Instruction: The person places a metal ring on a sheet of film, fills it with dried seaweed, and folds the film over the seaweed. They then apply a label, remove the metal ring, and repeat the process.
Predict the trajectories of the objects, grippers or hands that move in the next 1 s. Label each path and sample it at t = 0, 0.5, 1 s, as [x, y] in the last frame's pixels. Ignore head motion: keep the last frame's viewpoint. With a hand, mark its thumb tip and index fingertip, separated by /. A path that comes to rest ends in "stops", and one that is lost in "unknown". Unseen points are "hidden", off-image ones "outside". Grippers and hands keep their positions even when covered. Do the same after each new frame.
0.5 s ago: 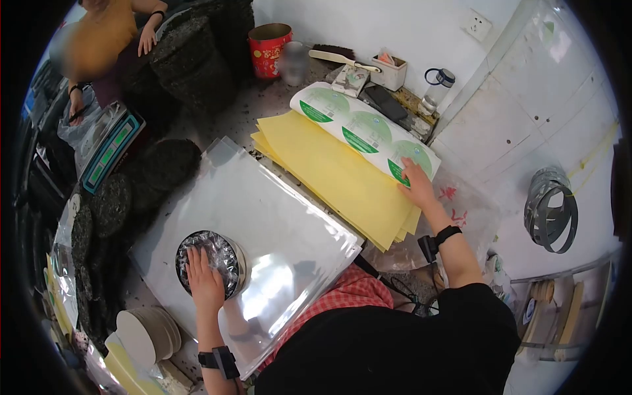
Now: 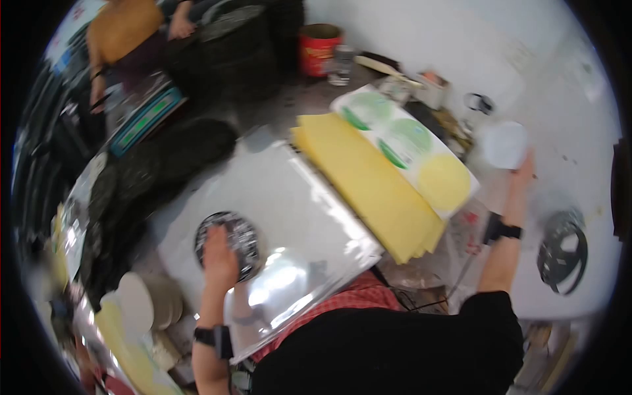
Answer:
round green and white label sticker: [505, 145] [221, 244] [218, 252]
left hand: [230, 252]/[221, 228] [232, 254]/[221, 234] [196, 250]/[190, 236]
right hand: [517, 153]/[511, 144] [228, 268]/[215, 232] [216, 279]/[197, 255]

